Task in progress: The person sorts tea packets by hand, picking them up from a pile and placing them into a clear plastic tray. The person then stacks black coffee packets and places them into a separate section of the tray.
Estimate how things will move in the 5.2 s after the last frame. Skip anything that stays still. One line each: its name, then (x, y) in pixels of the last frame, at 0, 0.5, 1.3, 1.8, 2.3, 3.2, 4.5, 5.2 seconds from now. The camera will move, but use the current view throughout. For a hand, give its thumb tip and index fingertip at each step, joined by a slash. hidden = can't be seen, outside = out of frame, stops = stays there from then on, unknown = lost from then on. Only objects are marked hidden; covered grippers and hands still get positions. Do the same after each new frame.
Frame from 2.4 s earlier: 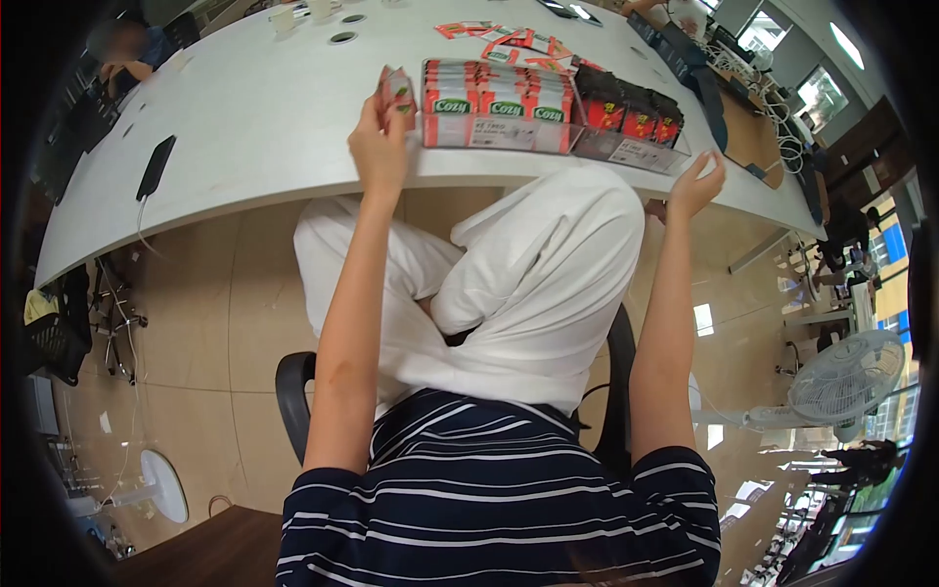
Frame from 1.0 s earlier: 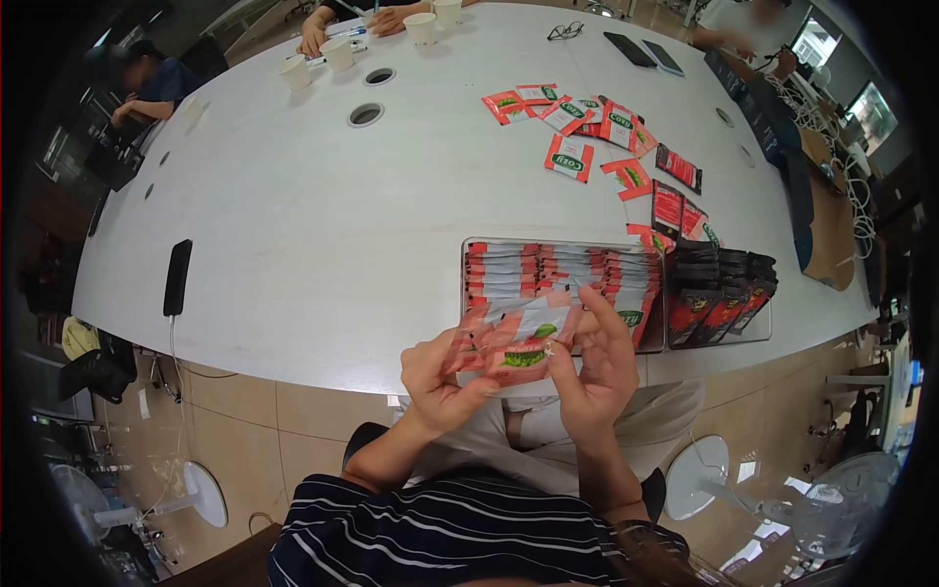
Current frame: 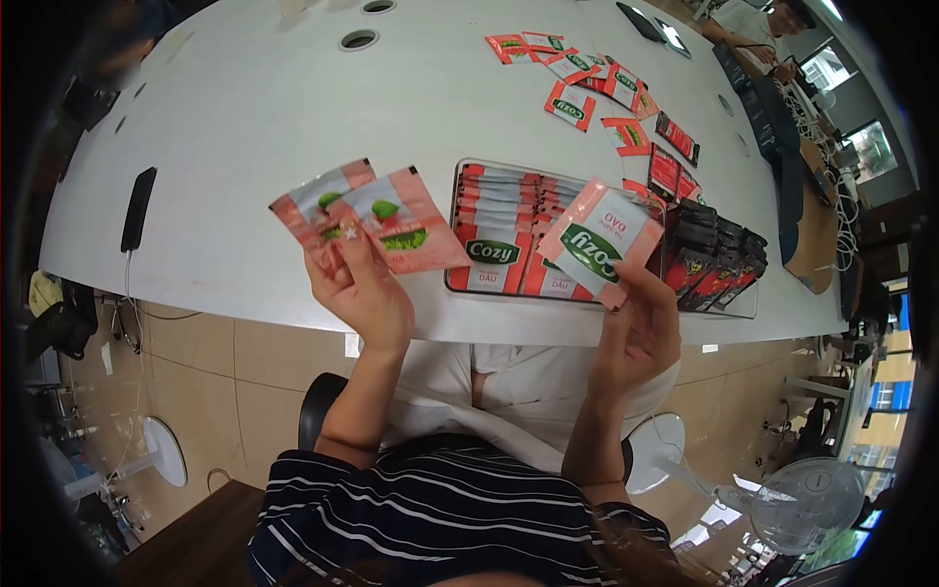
pink Cozy tea packet: (600, 242) (625, 214) hidden hidden hidden hidden hidden hidden
pink Cozy tea packet: (406, 223) (405, 208) (405, 220) (435, 235) (607, 235) (610, 259) hidden hidden
pink Cozy tea packet: (320, 204) (328, 190) (327, 196) (356, 201) (409, 252) (447, 248) (522, 268) hidden
left hand: (343, 236)/(328, 209) (350, 216)/(341, 200) (344, 225)/(340, 213) (375, 225)/(362, 211) (402, 267)/(374, 232) (430, 270)/(378, 242) (490, 294)/(510, 272) (478, 248)/(475, 200)
right hand: (612, 292)/(625, 263) (615, 258)/(648, 246) (518, 241)/(533, 210) (472, 312)/(485, 261) (622, 275)/(635, 244) (633, 265)/(664, 214) (563, 284)/(577, 267) (564, 310)/(586, 287)

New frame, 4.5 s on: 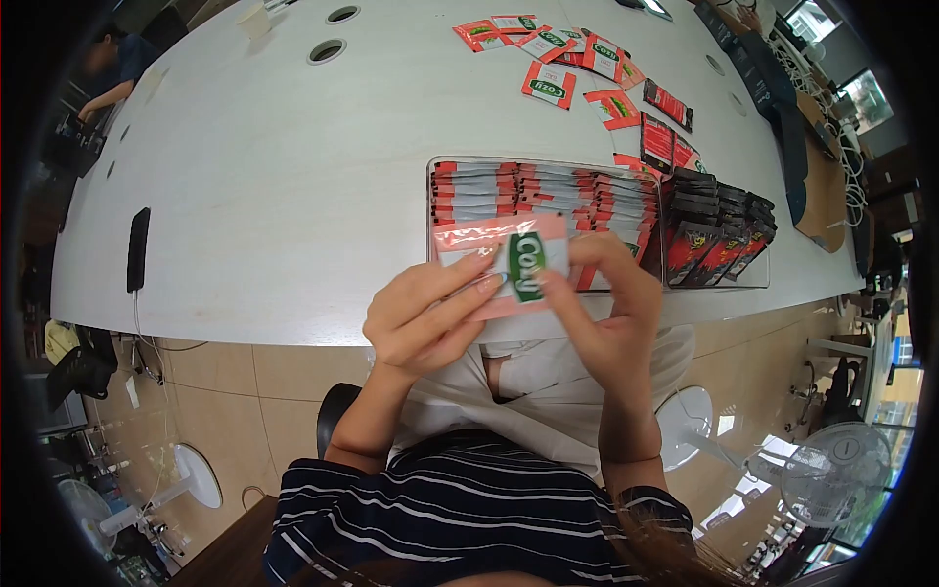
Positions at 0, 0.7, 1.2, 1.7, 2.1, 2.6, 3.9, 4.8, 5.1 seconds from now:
clear plastic tray of tea packets: (544, 223) (544, 223) (549, 229) (556, 228) (574, 231) stops
left hand: (476, 295)/(488, 273) (457, 249)/(443, 201) (475, 246)/(448, 173) (476, 244)/(449, 179) outside unknown
right hand: (548, 278)/(562, 258) (557, 303)/(579, 276) (530, 298)/(573, 276) (532, 294)/(574, 275) stops

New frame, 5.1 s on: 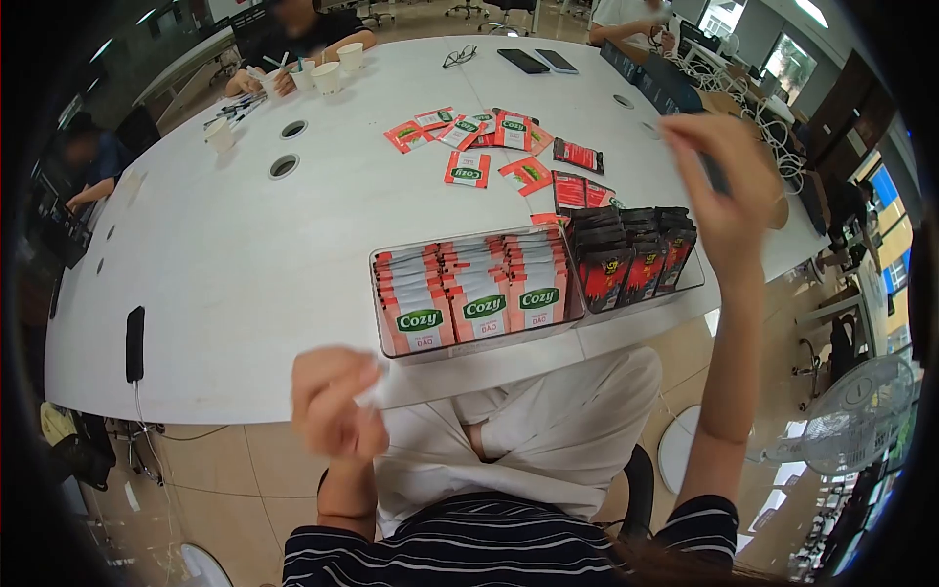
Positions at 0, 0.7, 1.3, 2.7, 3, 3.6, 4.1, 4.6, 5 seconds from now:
black and red coffee packet: (599, 195) (586, 207) (580, 172) (479, 326) (510, 302) (671, 245) (687, 243) (675, 263) (675, 263)
black and red coffee packet: (569, 191) (560, 202) (549, 161) (427, 310) (432, 311) (286, 314) (310, 316) (314, 318) (308, 349)
black and red coffee packet: (578, 156) (578, 156) (572, 153) (376, 342) (377, 351) (282, 377) (304, 370) (307, 371) (318, 412)
left hand: (372, 400)/(363, 365) (380, 332)/(381, 318) (389, 333)/(387, 318) (376, 321)/(408, 282) (385, 339)/(416, 302) (278, 354)/(280, 296) (307, 347)/(309, 302) (310, 350)/(312, 307) (323, 366)/(320, 319)
right hand: (673, 141)/(674, 122) (583, 208)/(582, 190) (572, 168)/(575, 156) (457, 362)/(463, 366) (503, 348)/(492, 331) (673, 265)/(687, 249) (683, 245)/(693, 266) (672, 280)/(691, 197) (668, 279)/(656, 193)

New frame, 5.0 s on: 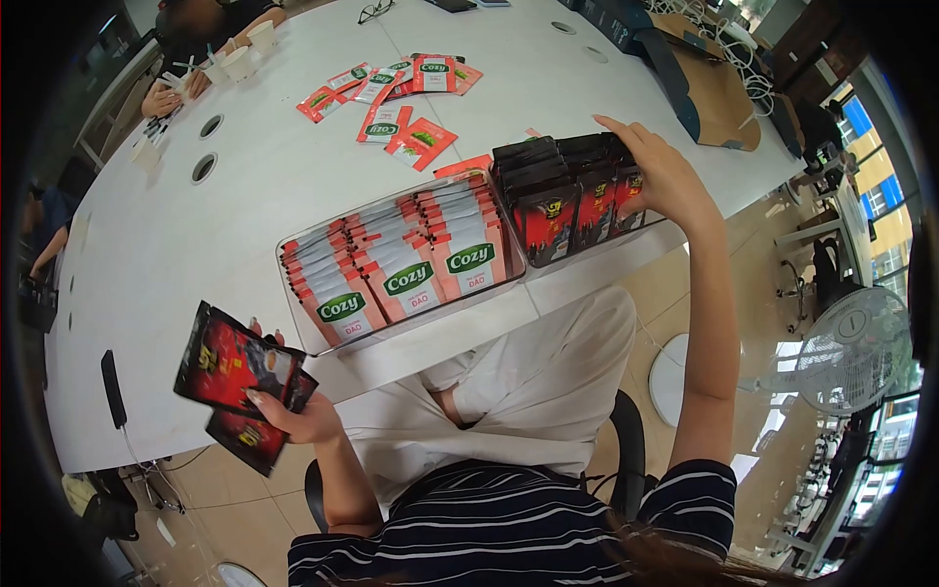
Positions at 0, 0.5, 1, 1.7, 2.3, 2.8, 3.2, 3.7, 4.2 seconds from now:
black and red coffee packet: (238, 362) (452, 312) (644, 191) (632, 199) (625, 197) (625, 197) hidden hidden hidden
black and red coffee packet: (257, 429) (389, 369) (441, 397) (468, 357) (474, 334) (482, 318) (611, 186) (598, 204) (625, 187)
left hand: (250, 381)/(243, 328) (446, 354)/(421, 298) (467, 358)/(470, 321) (488, 363)/(481, 332) (488, 349)/(485, 310) (487, 350)/(481, 306) (479, 339)/(481, 304) (480, 340)/(482, 313) (484, 340)/(483, 316)
right hand: (628, 214)/(601, 116) (550, 277)/(541, 200) (668, 189)/(671, 173) (640, 206)/(605, 110) (634, 211)/(604, 118) (523, 313)/(512, 289) (637, 191)/(641, 169) (610, 220)/(613, 189) (635, 207)/(630, 156)

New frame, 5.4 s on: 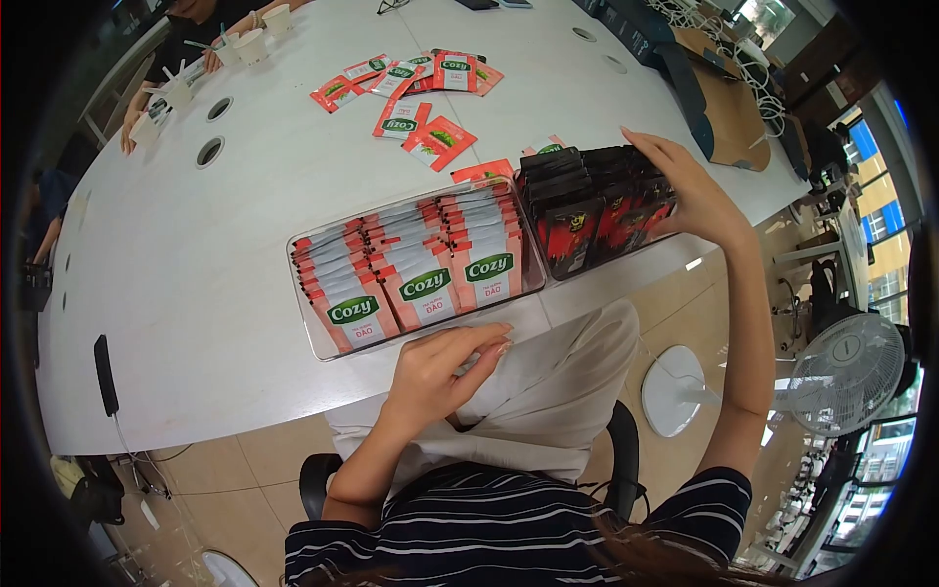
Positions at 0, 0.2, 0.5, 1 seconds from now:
left hand: (494, 348)/(502, 327) (494, 348)/(502, 327) (499, 348)/(501, 332) (374, 368)/(395, 362)
right hand: (655, 232)/(628, 132) (658, 241)/(627, 138) (636, 233)/(607, 141) (586, 257)/(597, 225)

